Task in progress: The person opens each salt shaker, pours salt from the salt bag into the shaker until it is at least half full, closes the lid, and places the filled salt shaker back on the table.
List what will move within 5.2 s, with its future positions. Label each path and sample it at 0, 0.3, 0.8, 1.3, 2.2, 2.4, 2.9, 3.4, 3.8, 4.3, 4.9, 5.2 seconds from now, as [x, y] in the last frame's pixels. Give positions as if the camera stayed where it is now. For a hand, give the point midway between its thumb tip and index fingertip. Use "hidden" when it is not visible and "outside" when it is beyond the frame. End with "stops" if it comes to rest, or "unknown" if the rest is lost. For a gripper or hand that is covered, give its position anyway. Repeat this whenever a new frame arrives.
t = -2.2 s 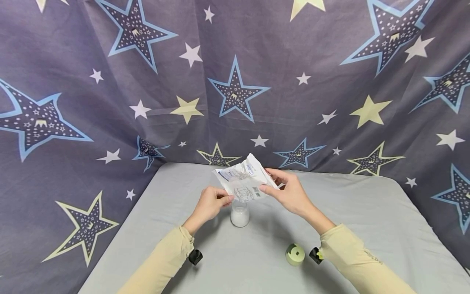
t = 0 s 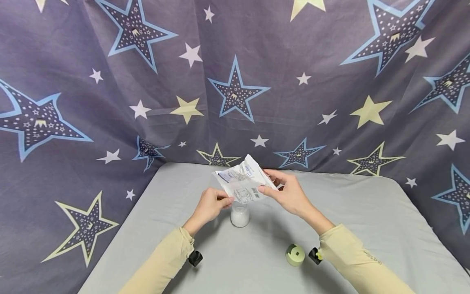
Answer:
white salt bag: [245, 180] [245, 180] [245, 181] [246, 181] [257, 188] [259, 188] [264, 190] [272, 191] [278, 193] [284, 196] [295, 198] [299, 202]
left hand: [227, 201] [227, 201] [227, 200] [226, 200] [228, 198] [230, 194] [232, 189] [240, 182] [247, 178] [257, 179] [272, 180] [277, 182]
right hand: [253, 179] [253, 179] [253, 180] [254, 180] [268, 195] [269, 198] [273, 201] [276, 208] [279, 211] [290, 211] [307, 209] [309, 210]

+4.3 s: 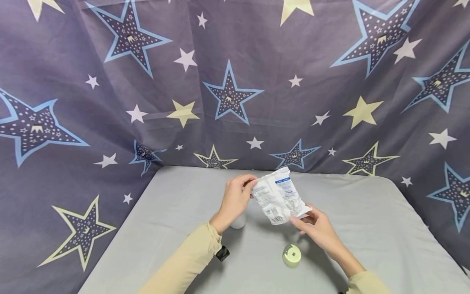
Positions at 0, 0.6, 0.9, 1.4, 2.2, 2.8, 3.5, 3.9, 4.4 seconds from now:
white salt bag: [279, 197] [290, 199] [294, 202] [302, 203] [313, 198] [318, 196] [321, 199] [320, 201] [318, 203]
left hand: [252, 180] [267, 181] [272, 183] [283, 184] [288, 203] [293, 205] [296, 208] [296, 209] [295, 212]
right hand: [286, 212] [303, 209] [304, 210] [305, 214] [313, 209] [314, 209] [320, 210] [319, 212] [319, 215]

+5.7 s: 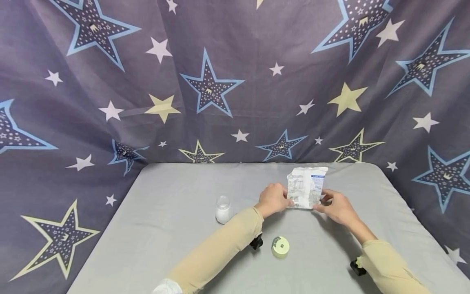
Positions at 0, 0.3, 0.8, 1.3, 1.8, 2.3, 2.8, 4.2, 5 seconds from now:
left hand: [285, 202] [285, 199] [279, 197] [273, 182] [235, 178] [217, 187] [218, 210] [229, 210] [230, 210]
right hand: [310, 199] [309, 199] [311, 201] [300, 209] [285, 222] [270, 235] [269, 243] [267, 248] [267, 247]

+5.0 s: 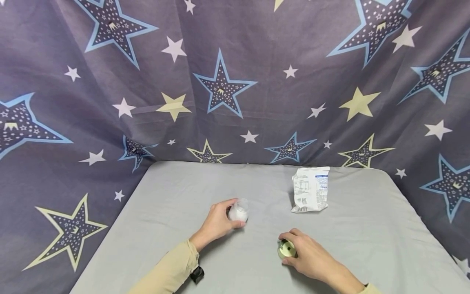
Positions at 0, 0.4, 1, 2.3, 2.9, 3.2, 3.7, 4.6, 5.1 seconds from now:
clear glass salt shaker jar: [239, 212] [243, 217] [245, 220] stops
light green shaker lid: [287, 249] [287, 249] [287, 249] [260, 214] [255, 215] stops
left hand: [237, 210] [241, 216] [243, 219] [244, 221] stops
right hand: [274, 249] [274, 249] [273, 249] [250, 213] [246, 213] stops

